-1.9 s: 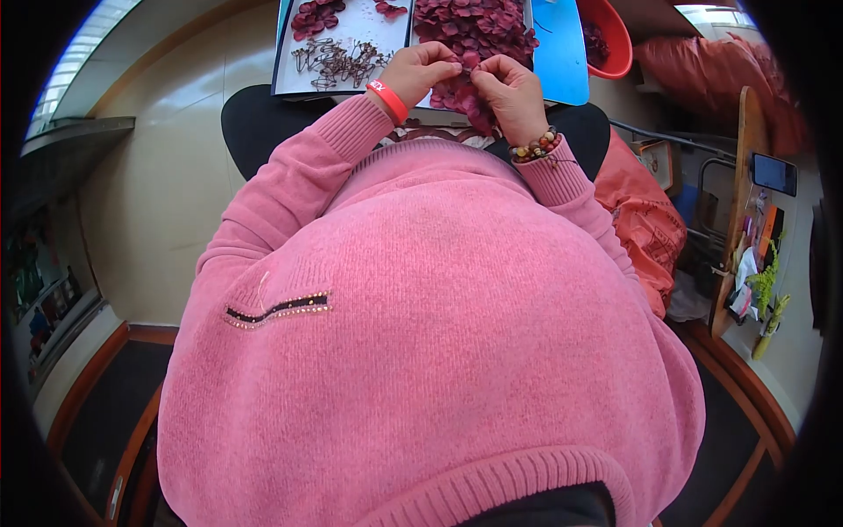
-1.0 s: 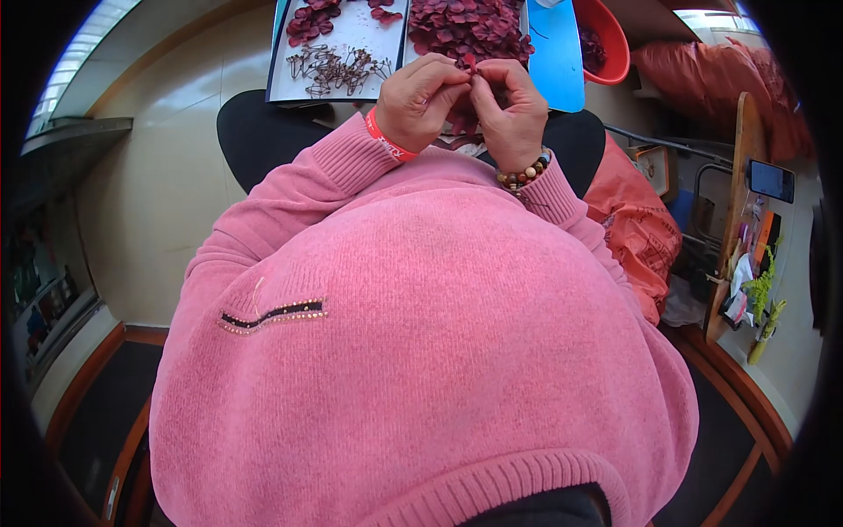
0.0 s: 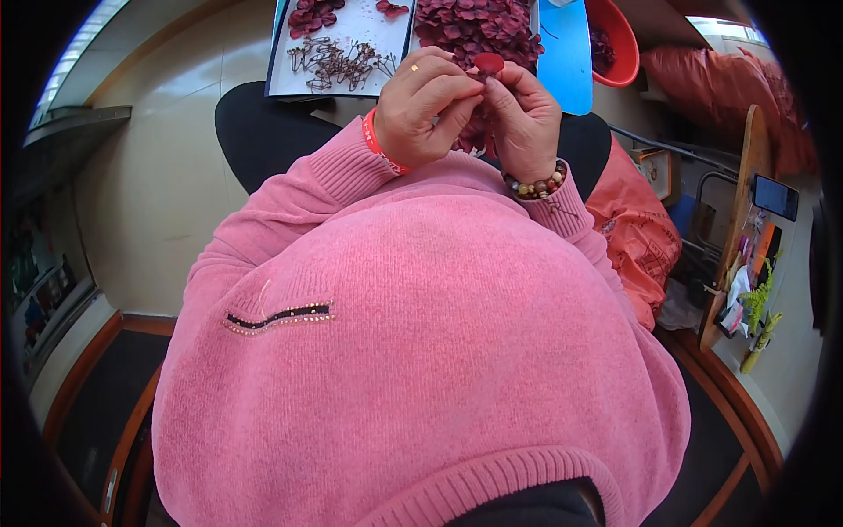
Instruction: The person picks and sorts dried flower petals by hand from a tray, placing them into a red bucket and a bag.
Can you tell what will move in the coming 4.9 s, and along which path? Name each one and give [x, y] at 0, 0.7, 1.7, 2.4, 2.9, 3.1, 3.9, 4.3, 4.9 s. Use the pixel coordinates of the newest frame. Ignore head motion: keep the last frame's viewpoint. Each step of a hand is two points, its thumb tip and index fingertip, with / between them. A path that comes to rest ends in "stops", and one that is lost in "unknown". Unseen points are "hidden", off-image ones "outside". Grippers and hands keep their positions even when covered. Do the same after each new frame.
burgundy flower sprig: [476, 125] [465, 112] [509, 109] [470, 122] [458, 110] [455, 109] [461, 110] stops
left hand: [470, 95]/[476, 84] [429, 69]/[427, 60] [440, 94]/[440, 81] [449, 69]/[449, 61] [447, 64]/[448, 62] [446, 61]/[447, 62] [451, 65]/[450, 64] [445, 70]/[449, 66] [440, 73]/[460, 60]
right hand: [491, 81]/[486, 71] [468, 87]/[470, 85] [519, 90]/[519, 89] [473, 110]/[475, 107] [464, 94]/[465, 90] [460, 91]/[460, 89] [468, 95]/[470, 95] stops

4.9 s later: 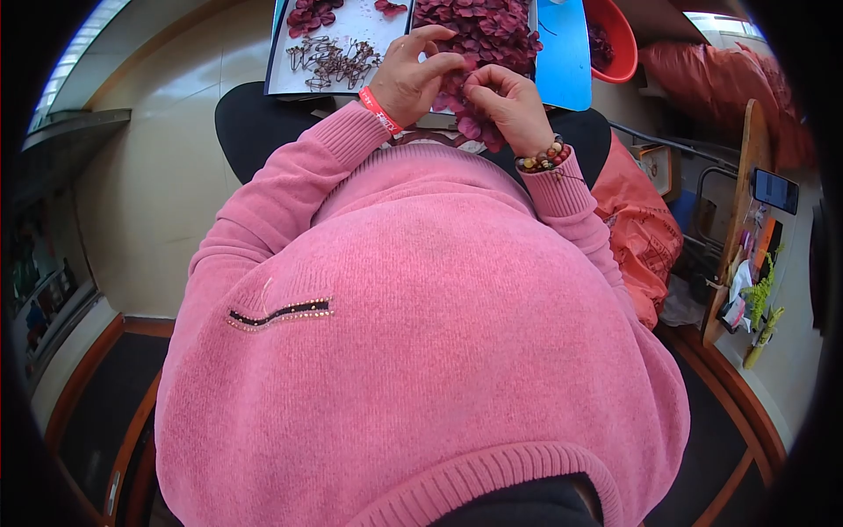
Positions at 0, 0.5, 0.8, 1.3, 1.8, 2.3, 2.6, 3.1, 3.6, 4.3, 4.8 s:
burgundy flower sprig: [466, 108] [462, 109] [460, 104] [466, 121] [467, 126] [468, 111] [473, 118] [472, 116] [464, 117] [470, 123] [476, 117]
single burgundy petal: [465, 62] [454, 70] [452, 64] [460, 65] [468, 67] [455, 66] [463, 75] [472, 73] [472, 73] [482, 71] [489, 69]
left hand: [439, 69]/[459, 56] [451, 72]/[451, 68] [443, 59]/[437, 58] [465, 73]/[461, 63] [462, 72]/[463, 61] [453, 77]/[461, 72] [457, 86]/[462, 86] [463, 85]/[458, 81] [461, 83]/[459, 81] [464, 92]/[470, 88] [468, 90]/[474, 80]
right hand: [469, 90]/[467, 89] [465, 90]/[467, 85] [468, 87]/[469, 87] [466, 92]/[464, 89] [462, 90]/[460, 87] [470, 93]/[472, 88] [475, 94]/[473, 91] [479, 93]/[481, 90] [473, 91]/[480, 91] [479, 91]/[484, 90] [482, 81]/[484, 76]

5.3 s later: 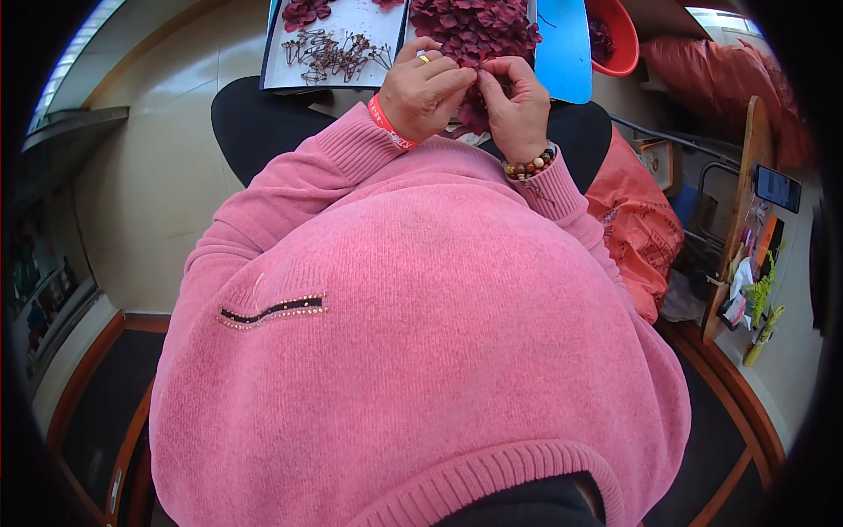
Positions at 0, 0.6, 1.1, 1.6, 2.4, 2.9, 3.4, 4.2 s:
single burgundy petal: [482, 63] [487, 63] [486, 56] [484, 61] [478, 67] [464, 67] [467, 69] hidden
left hand: [462, 83]/[473, 76] [458, 80]/[466, 69] [462, 77]/[469, 69] [462, 79]/[472, 68] [464, 83]/[476, 76] [451, 67]/[448, 38] [458, 75]/[455, 56] [462, 88]/[458, 81]
right hand: [479, 76]/[482, 71] [482, 72]/[478, 66] [479, 69]/[476, 61] [480, 71]/[477, 70] [479, 77]/[474, 74] [471, 82]/[469, 82] [470, 86]/[466, 85] [470, 79]/[463, 86]

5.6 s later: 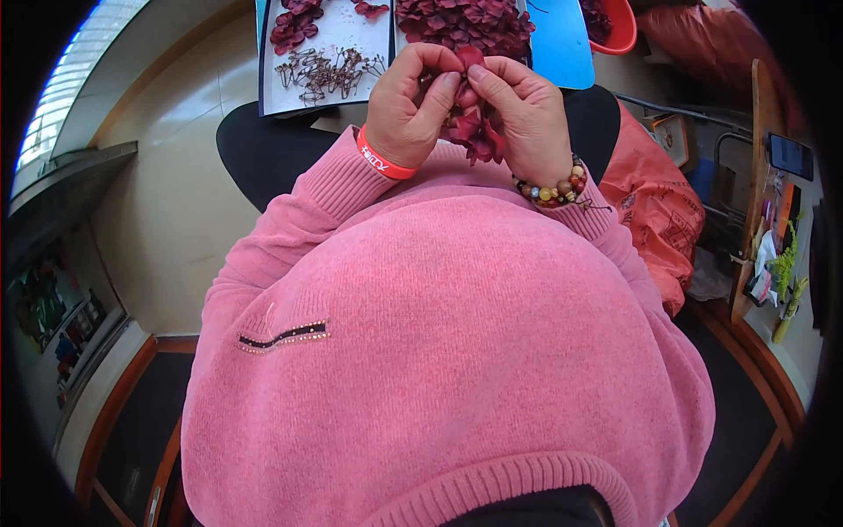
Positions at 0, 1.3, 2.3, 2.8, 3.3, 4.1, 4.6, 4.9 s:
burgundy flower sprig: [472, 124] [467, 132] [463, 125] [455, 118] [451, 121] [452, 128] [459, 131] [459, 134]
single burgundy petal: [469, 58] [466, 62] [466, 61] [460, 64] [451, 72] [454, 65] [457, 64] [461, 66]
left hand: [455, 76]/[455, 63] [449, 80]/[448, 65] [453, 80]/[454, 72] [448, 77]/[455, 77] [444, 71]/[450, 78] stops
right hand: [479, 72]/[466, 72] [479, 76]/[459, 72] [467, 80]/[467, 67] [467, 83]/[469, 67] [463, 84]/[461, 72] [460, 84]/[459, 73] [462, 78]/[454, 71] [464, 78]/[452, 71]

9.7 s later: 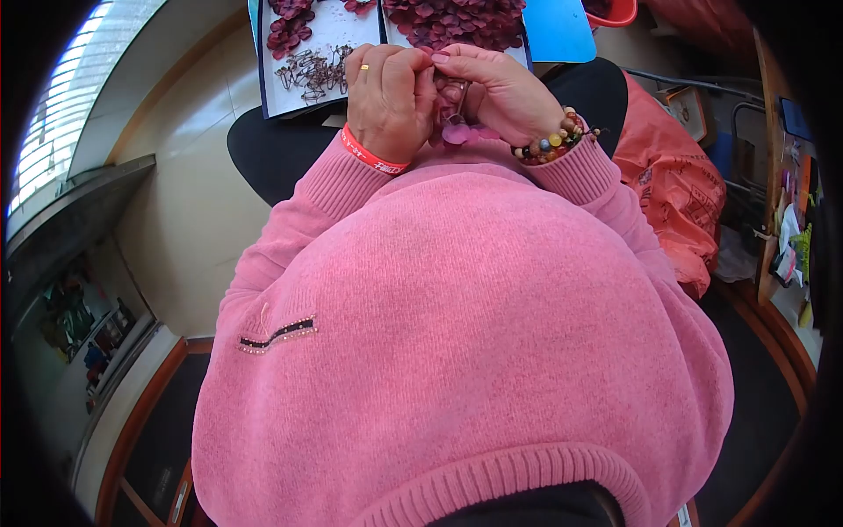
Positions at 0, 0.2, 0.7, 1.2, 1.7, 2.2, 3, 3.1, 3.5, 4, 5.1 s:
burgundy flower sprig: [453, 112] [454, 115] [452, 110] [445, 111] [431, 91] [432, 85] [438, 83] [437, 84] [445, 83] [439, 86] [472, 77]
left hand: [422, 66]/[426, 55] [429, 67]/[429, 56] [429, 71]/[427, 60] [432, 77]/[430, 78] [398, 64]/[406, 64] [402, 60]/[411, 46] [399, 52]/[407, 43] [399, 55]/[401, 48] [419, 67]/[417, 61] [412, 57]/[419, 63] [422, 50]/[421, 45]
right hand: [443, 56]/[434, 66] [444, 57]/[434, 65] [446, 60]/[435, 63] [437, 64]/[434, 71] [434, 58]/[438, 42] [443, 50]/[445, 40] [450, 50]/[450, 41] [448, 51]/[449, 42] [450, 45]/[450, 39] [444, 56]/[441, 48] [479, 63]/[479, 57]

